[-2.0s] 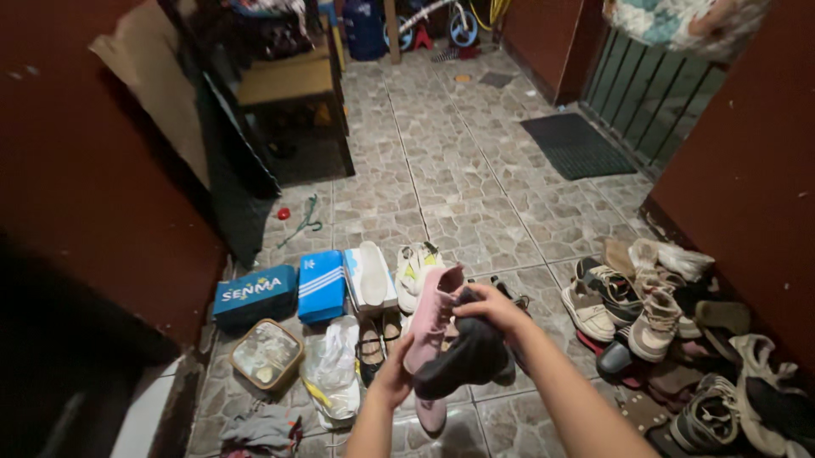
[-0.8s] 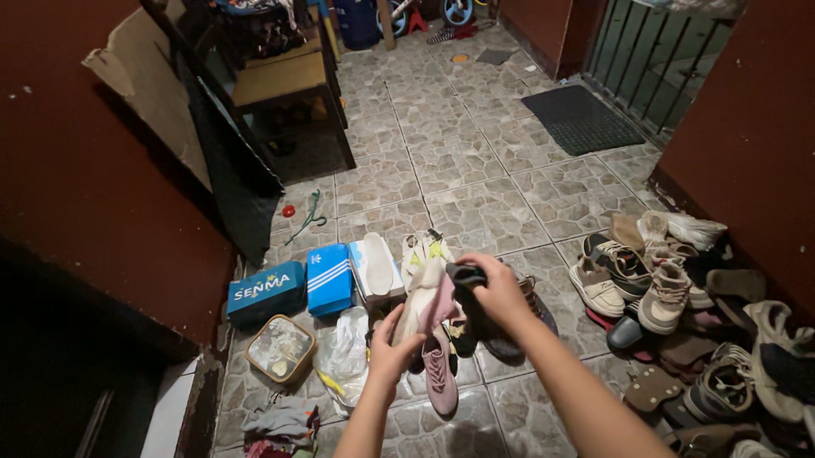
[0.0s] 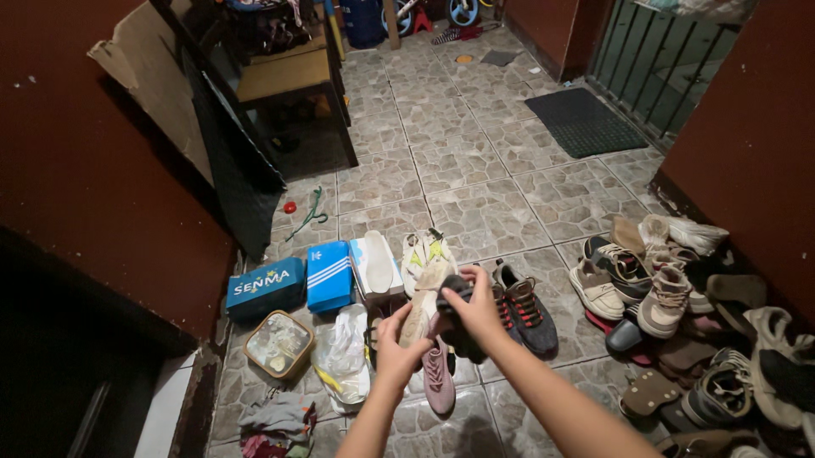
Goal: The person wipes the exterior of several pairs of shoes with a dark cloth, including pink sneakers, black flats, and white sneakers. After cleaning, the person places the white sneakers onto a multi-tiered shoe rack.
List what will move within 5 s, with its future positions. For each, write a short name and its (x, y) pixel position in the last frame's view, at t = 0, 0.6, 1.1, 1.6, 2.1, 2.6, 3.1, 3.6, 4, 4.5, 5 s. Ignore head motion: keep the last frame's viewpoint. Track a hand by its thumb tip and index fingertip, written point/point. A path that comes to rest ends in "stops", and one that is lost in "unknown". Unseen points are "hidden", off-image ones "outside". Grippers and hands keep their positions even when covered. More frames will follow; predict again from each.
dark cloth: (460, 318) (449, 309) (473, 324) (467, 364) (457, 385) (464, 369) (464, 366) (463, 360) (458, 343) stops
left hand: (428, 343)/(411, 307) (427, 343)/(415, 312) (427, 346)/(416, 311) (432, 345)/(412, 307) (429, 337)/(413, 309) (426, 342)/(421, 308) (428, 340)/(423, 309) (426, 338)/(422, 306) (434, 341)/(430, 307) stops
right hand: (447, 292)/(462, 274) (439, 304)/(452, 285) (460, 295)/(457, 277) (442, 315)/(438, 304) (432, 332)/(427, 321) (435, 328)/(430, 316) (436, 331)/(431, 319) (440, 330)/(435, 316) (447, 318)/(442, 307) stops

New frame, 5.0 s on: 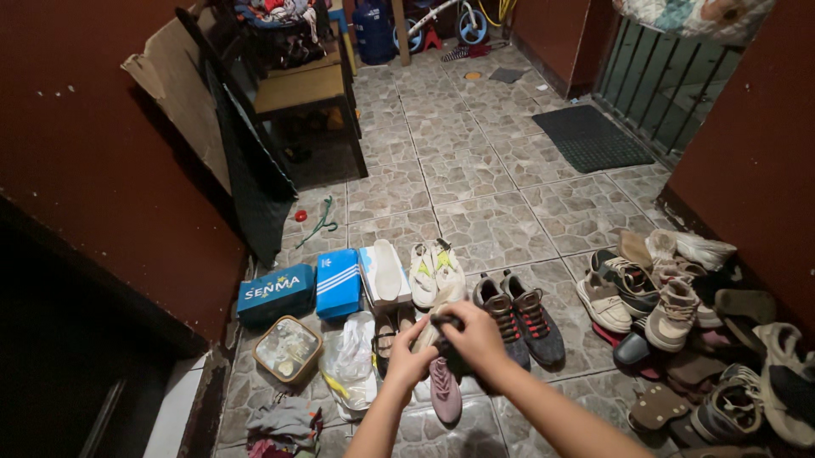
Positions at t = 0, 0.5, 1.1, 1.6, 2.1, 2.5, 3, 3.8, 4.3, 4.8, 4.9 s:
dark cloth: (453, 347) (454, 350) (459, 375) (459, 380) (460, 381) (469, 346) (469, 357) stops
right hand: (443, 326)/(441, 314) (443, 327)/(445, 316) (438, 337)/(442, 328) (436, 339)/(438, 328) (434, 338)/(436, 328) (451, 311)/(452, 297) (444, 318)/(441, 307) (446, 315)/(446, 305) (442, 321)/(439, 312) (450, 315)/(448, 307) (452, 315)/(450, 306)

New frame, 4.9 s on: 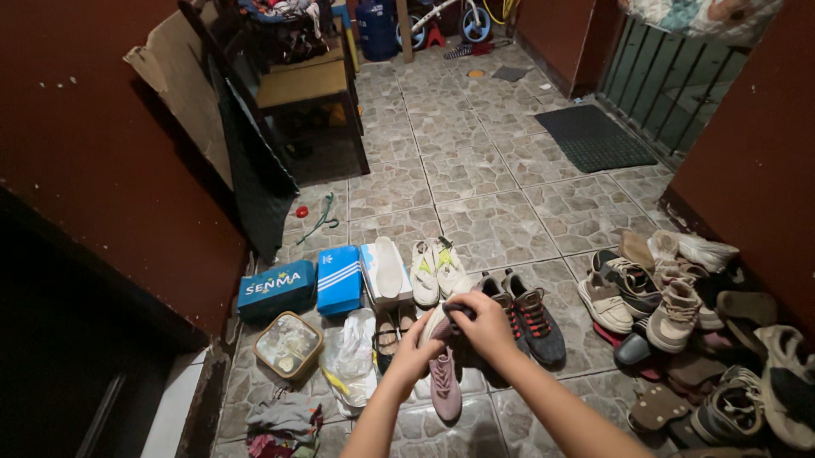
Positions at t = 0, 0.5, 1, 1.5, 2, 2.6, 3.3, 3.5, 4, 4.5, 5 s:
pink sneaker: (438, 321) (450, 302) (449, 302) (444, 316) (442, 313) (427, 344) (429, 356) stops
dark cloth: (471, 355) (462, 370) (459, 376) (482, 346) (482, 342) (468, 347) (467, 370) (471, 365) stops
left hand: (441, 345)/(436, 311) (437, 347)/(433, 307) (434, 346)/(430, 309) (430, 352)/(432, 307) (433, 354)/(429, 305) (430, 331)/(407, 298) (441, 348)/(418, 302) (443, 356)/(425, 306) (440, 355)/(424, 303) (440, 358)/(425, 304) (446, 362)/(429, 305)
right hand: (454, 312)/(451, 303) (435, 334)/(429, 323) (433, 338)/(427, 327) (469, 300)/(473, 287) (473, 295)/(473, 289) (451, 308)/(451, 299) (440, 330)/(437, 321) (449, 312)/(447, 304) (449, 313)/(446, 304) (453, 311)/(451, 303) (456, 311)/(455, 302)

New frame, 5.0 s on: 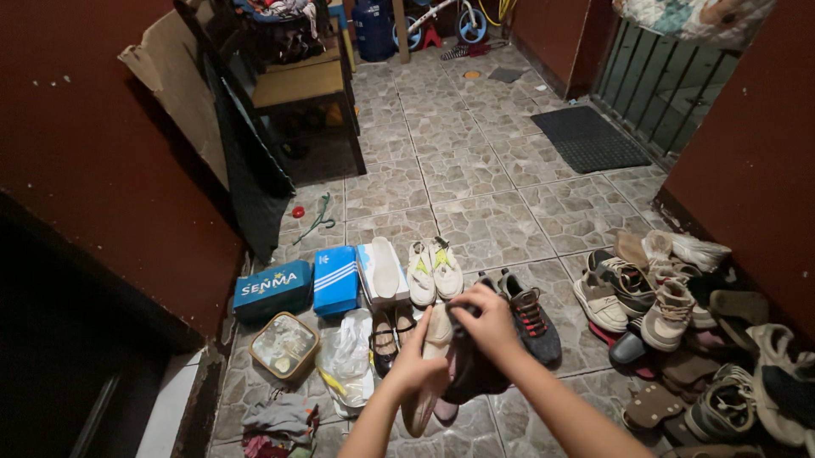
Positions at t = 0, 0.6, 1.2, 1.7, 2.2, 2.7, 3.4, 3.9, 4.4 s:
pink sneaker: (432, 358) (433, 358) (427, 356) (427, 357) (427, 357) (425, 360) (433, 337) (425, 341) (431, 347)
left hand: (444, 362)/(427, 306) (445, 363)/(430, 306) (440, 358)/(422, 306) (440, 359)/(420, 308) (441, 357)/(421, 306) (439, 359)/(424, 307) (432, 358)/(423, 316) (428, 357)/(423, 314) (432, 365)/(431, 322)
right hand: (455, 311)/(453, 302) (455, 312)/(454, 304) (449, 320)/(450, 311) (449, 320)/(450, 312) (450, 317)/(453, 309) (447, 321)/(452, 313) (459, 306)/(462, 297) (434, 334)/(433, 323) (433, 334)/(430, 324)

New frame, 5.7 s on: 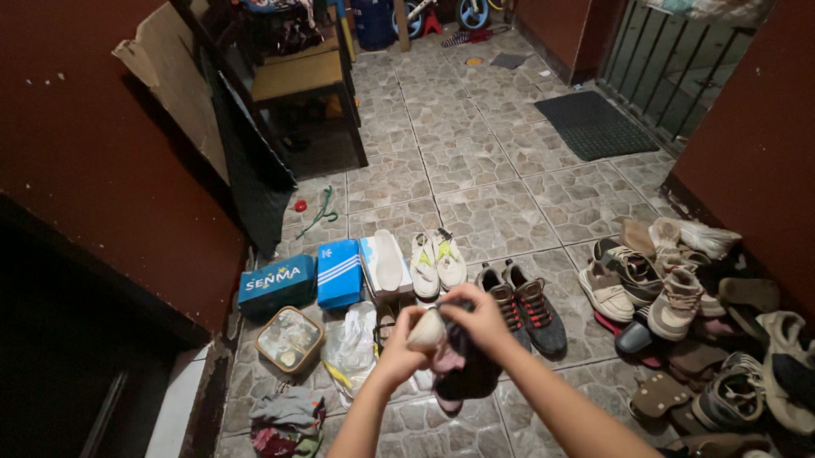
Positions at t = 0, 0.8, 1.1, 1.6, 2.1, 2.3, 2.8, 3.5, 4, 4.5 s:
pink sneaker: (433, 338) (427, 324) (432, 322) (434, 312) (440, 313) (443, 314) (431, 333) (439, 340) (438, 347) (428, 331)
dark cloth: (470, 365) (470, 351) (468, 349) (471, 339) (476, 333) (479, 336) (469, 357) (478, 335) (475, 345) (510, 329)
left hand: (431, 359)/(428, 313) (420, 325)/(421, 305) (418, 321)/(422, 305) (435, 337)/(427, 306) (429, 335)/(427, 303) (425, 343)/(427, 305) (424, 334)/(421, 307) (438, 346)/(437, 313) (431, 339)/(437, 316) (393, 320)/(420, 326)
right hand: (444, 310)/(446, 304) (442, 317)/(442, 307) (451, 298)/(452, 290) (450, 307)/(452, 299) (473, 284)/(476, 279) (471, 287)/(472, 281) (447, 319)/(447, 309) (460, 303)/(461, 295) (455, 306)/(459, 299) (500, 282)/(489, 280)

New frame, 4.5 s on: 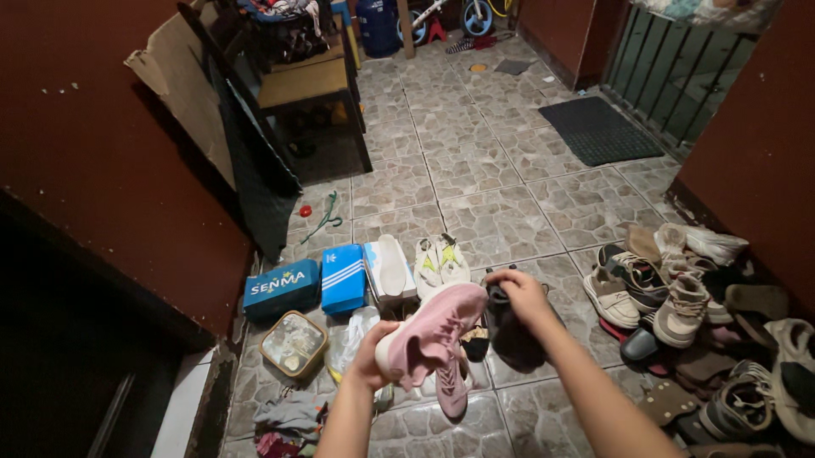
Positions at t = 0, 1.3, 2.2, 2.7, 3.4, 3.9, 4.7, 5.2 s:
pink sneaker: (430, 333) (425, 303) (477, 349) (475, 350) (475, 346) (472, 347) (475, 350) (459, 337)
pink sneaker: (451, 383) (451, 383) (451, 383) (433, 333) (434, 309) (436, 309) (438, 305) (422, 297)
dark cloth: (512, 331) (457, 389) (472, 422) (466, 405) (467, 403) (486, 392) (510, 379) (510, 379)
left hand: (395, 323)/(422, 328) (395, 284)/(388, 282) (431, 344)/(428, 337) (440, 383)/(426, 377) (446, 366)/(442, 363) (447, 371)/(441, 367) (453, 369)/(452, 363) (437, 362)/(429, 355)
right hand: (502, 283)/(491, 282) (461, 327)/(458, 331) (494, 371)/(486, 375) (485, 372)/(477, 379) (480, 365)/(475, 374) (501, 355)/(509, 357) (469, 370)/(497, 369) (458, 354)/(460, 354)

